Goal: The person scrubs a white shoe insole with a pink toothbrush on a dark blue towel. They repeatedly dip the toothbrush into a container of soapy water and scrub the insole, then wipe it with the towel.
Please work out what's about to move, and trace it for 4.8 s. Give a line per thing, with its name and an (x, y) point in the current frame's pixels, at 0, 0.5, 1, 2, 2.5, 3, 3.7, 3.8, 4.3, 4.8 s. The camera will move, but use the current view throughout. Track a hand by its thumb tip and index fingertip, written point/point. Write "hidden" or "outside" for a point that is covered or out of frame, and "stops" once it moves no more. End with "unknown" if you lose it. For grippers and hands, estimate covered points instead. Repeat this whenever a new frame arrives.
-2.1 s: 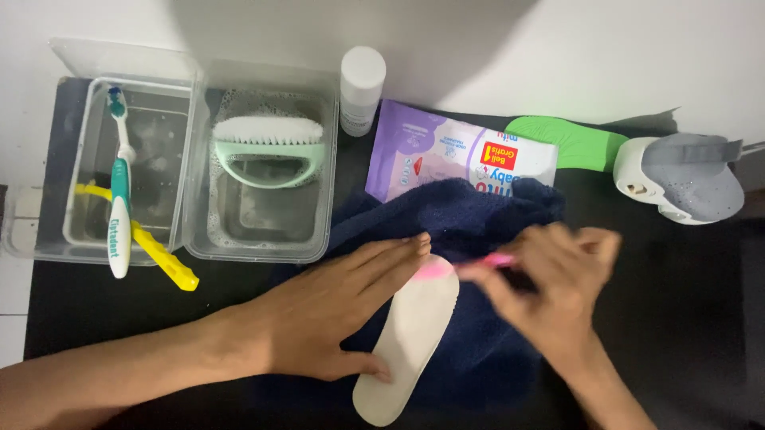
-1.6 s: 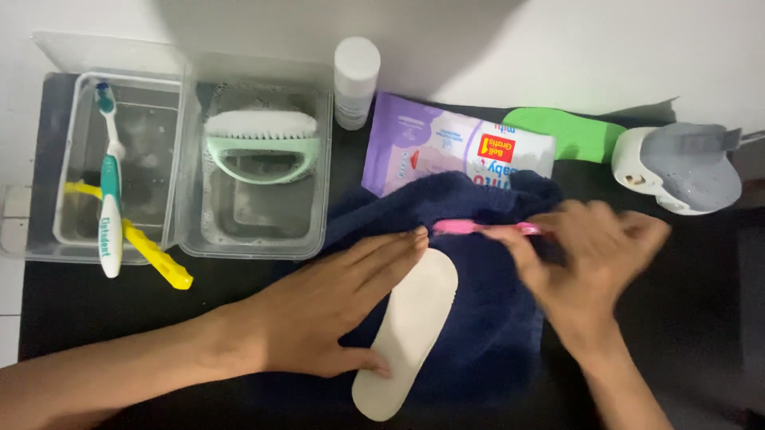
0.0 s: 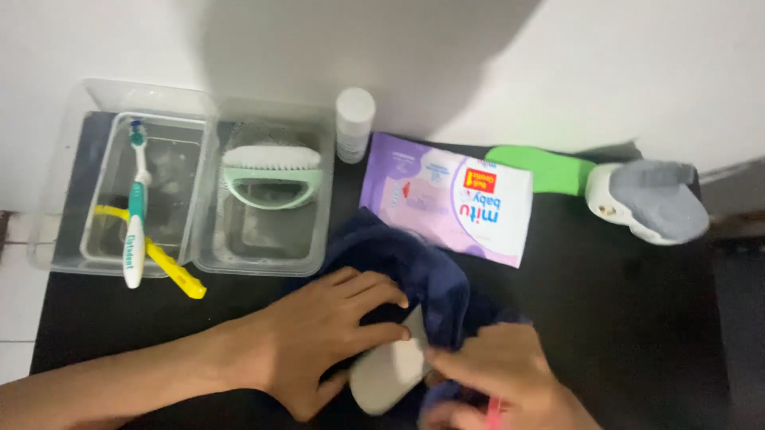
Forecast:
pink toothbrush: (494, 410) (484, 355) (431, 379) (455, 344) (543, 312) (486, 348) (444, 334) (465, 339) (417, 352) (429, 316)
white insole with green underside: (397, 362) (407, 345) (386, 379) (405, 339) (420, 346) (386, 384) (372, 402) (371, 398) (386, 388) (411, 396)
dark blue towel: (428, 299) (400, 289) (393, 291) (399, 286) (416, 275) (420, 303) (405, 305) (407, 308) (405, 290) (410, 293)
left hand: (338, 381)/(405, 340) (388, 401)/(397, 391) (392, 358)/(369, 368) (389, 366)/(361, 373) (371, 429)/(424, 403) (402, 369)/(410, 322) (378, 331)/(387, 315) (372, 336)/(393, 310) (390, 321)/(413, 294) (383, 337)/(406, 279)
right hand: (425, 404)/(422, 357) (467, 344)/(466, 341) (419, 359)/(401, 331) (443, 331)/(442, 299) (527, 274)/(530, 258) (434, 332)/(471, 297) (430, 311)/(447, 329) (447, 327)/(444, 297) (418, 332)/(416, 319) (399, 365)/(428, 257)

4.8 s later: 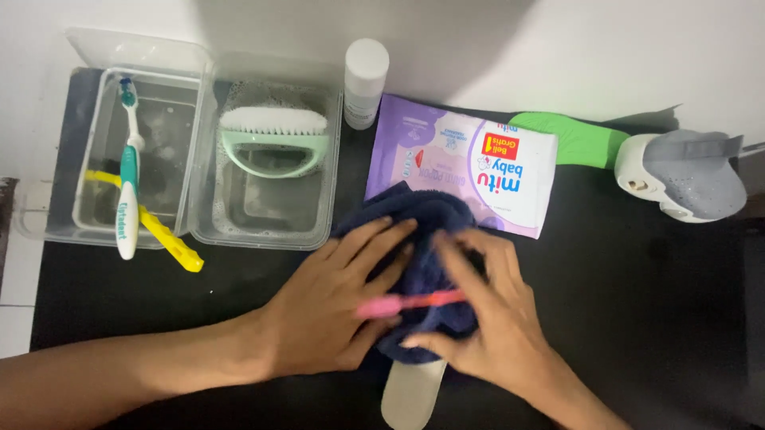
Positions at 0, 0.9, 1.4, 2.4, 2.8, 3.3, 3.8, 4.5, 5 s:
pink toothbrush: (438, 299) (461, 303) (457, 309) (659, 275) (445, 293) (450, 305) (479, 299) (735, 273) (478, 331)
white insole with green underside: (415, 380) (402, 364) (411, 355) (447, 290) (418, 289) (404, 299) (398, 292) (426, 316) (397, 290)
dark blue towel: (418, 275) (432, 279) (431, 271) (481, 259) (430, 264) (423, 263) (428, 271) (500, 260) (443, 262)
left hand: (388, 319)/(414, 260) (399, 321)/(417, 285) (403, 312)/(419, 289) (391, 310)/(425, 261) (392, 321)/(407, 315) (391, 292)/(417, 286) (383, 282)/(404, 278) (376, 304)/(404, 292) (390, 310)/(408, 259)
right hand: (403, 347)/(439, 237) (424, 356)/(437, 251) (476, 299)/(444, 269) (563, 272)/(528, 280) (397, 324)/(446, 232) (437, 292)/(438, 281) (468, 288)/(446, 264) (545, 283)/(509, 276) (476, 308)/(447, 298)

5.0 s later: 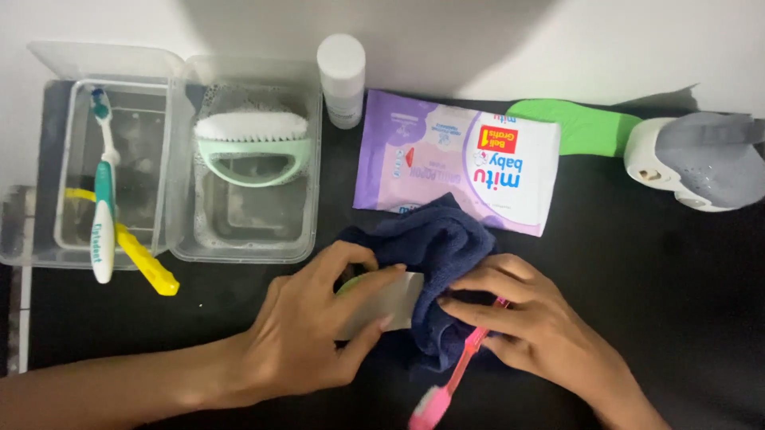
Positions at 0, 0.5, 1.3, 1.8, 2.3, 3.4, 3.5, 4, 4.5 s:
pink toothbrush: (475, 340) (533, 333) (514, 364) (403, 360) (426, 346) (526, 326) (534, 308) (533, 344) (658, 292)
white insole with green underside: (388, 301) (415, 306) (411, 306) hidden hidden (424, 305) (427, 306) (429, 351) (497, 223)
dark blue towel: (436, 269) (448, 267) (443, 258) (424, 255) (410, 263) (447, 262) (454, 260) (445, 267) (453, 290)
left hand: (382, 321)/(398, 268) (405, 337)/(406, 280) (399, 338)/(408, 265) (399, 340)/(402, 260) (399, 345)/(382, 304) (394, 338)/(404, 301) (393, 342)/(402, 303) (381, 389)/(403, 404) (406, 351)/(399, 249)
right hand: (473, 316)/(442, 307) (473, 319)/(478, 310) (493, 318)/(516, 339) (400, 326)/(384, 306) (394, 324)/(406, 315) (536, 317)/(499, 312) (539, 294)/(514, 288) (483, 335)/(494, 285) (562, 257)/(554, 229)

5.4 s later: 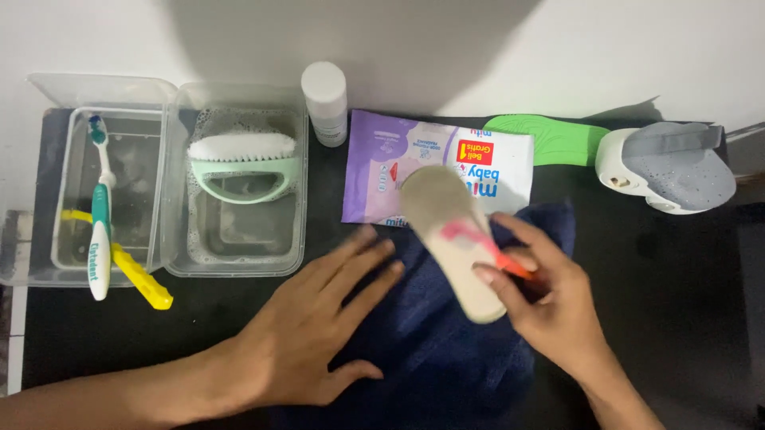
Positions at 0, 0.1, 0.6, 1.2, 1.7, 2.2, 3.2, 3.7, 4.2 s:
pink toothbrush: (500, 259) (522, 256) (535, 293) (504, 275) (567, 225) (640, 239) (520, 308) (597, 357) (519, 299)
white insole with green underside: (454, 242) (477, 225) (466, 244) (457, 232) (519, 213) (521, 236) (442, 321) stops
dark blue towel: (430, 322) (429, 322) (438, 328) (445, 345) (436, 330) (412, 298) (416, 310) (403, 310) (403, 310)
left hand: (384, 376)/(399, 266) (383, 384)/(390, 259) (392, 382)/(405, 294) (398, 360)/(353, 350) (368, 298)/(382, 299) (411, 415)/(450, 402) outside/(425, 365) outside/(405, 373) unknown
right hand: (479, 275)/(494, 221) (496, 261)/(522, 211) (511, 275)/(535, 217) (504, 259)/(505, 218) (527, 240)/(535, 236) (572, 247)/(571, 245) (535, 352)/(540, 332) (547, 392)/(563, 357) (518, 325)/(507, 306)

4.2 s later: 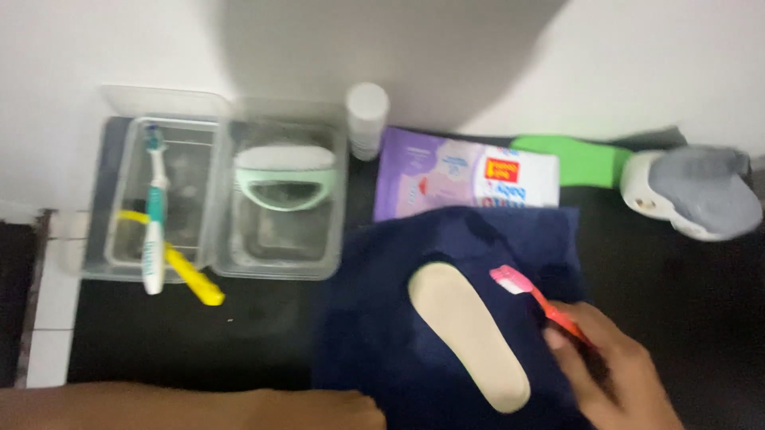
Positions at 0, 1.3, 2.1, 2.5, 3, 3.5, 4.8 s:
pink toothbrush: (550, 311) (210, 187) (468, 296) (457, 295) (468, 278) (463, 285) (461, 301)
white insole with green underside: (470, 334) (445, 337) (443, 333) (453, 336) (464, 337) stops
right hand: (548, 336)/(537, 317) (278, 185)/(259, 206) (462, 296)/(470, 288) (431, 307)/(462, 293) (448, 296)/(466, 287) (438, 297)/(469, 286) (447, 309)/(471, 300)

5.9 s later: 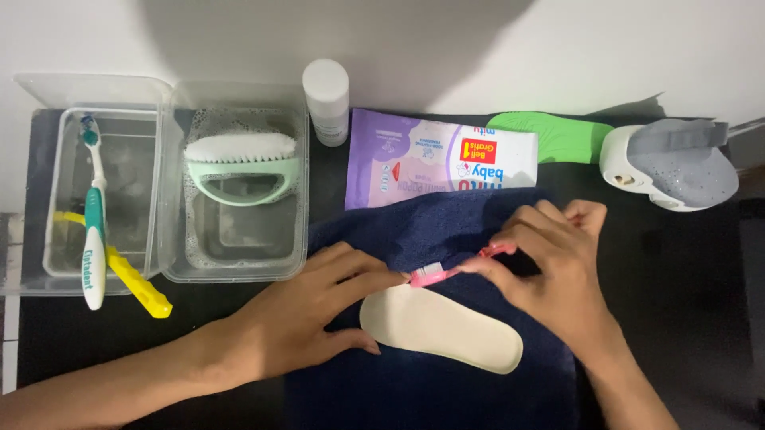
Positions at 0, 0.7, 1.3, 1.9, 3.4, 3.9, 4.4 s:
pink toothbrush: (484, 254) (496, 247) (494, 264) (508, 258) (482, 278) (475, 276) (445, 294)
right hand: (451, 276)/(484, 261) (473, 257)/(505, 249) (460, 284)/(499, 265) (474, 280)/(509, 259) (446, 301)/(486, 283) (451, 299)/(474, 283) (426, 310)/(452, 286)

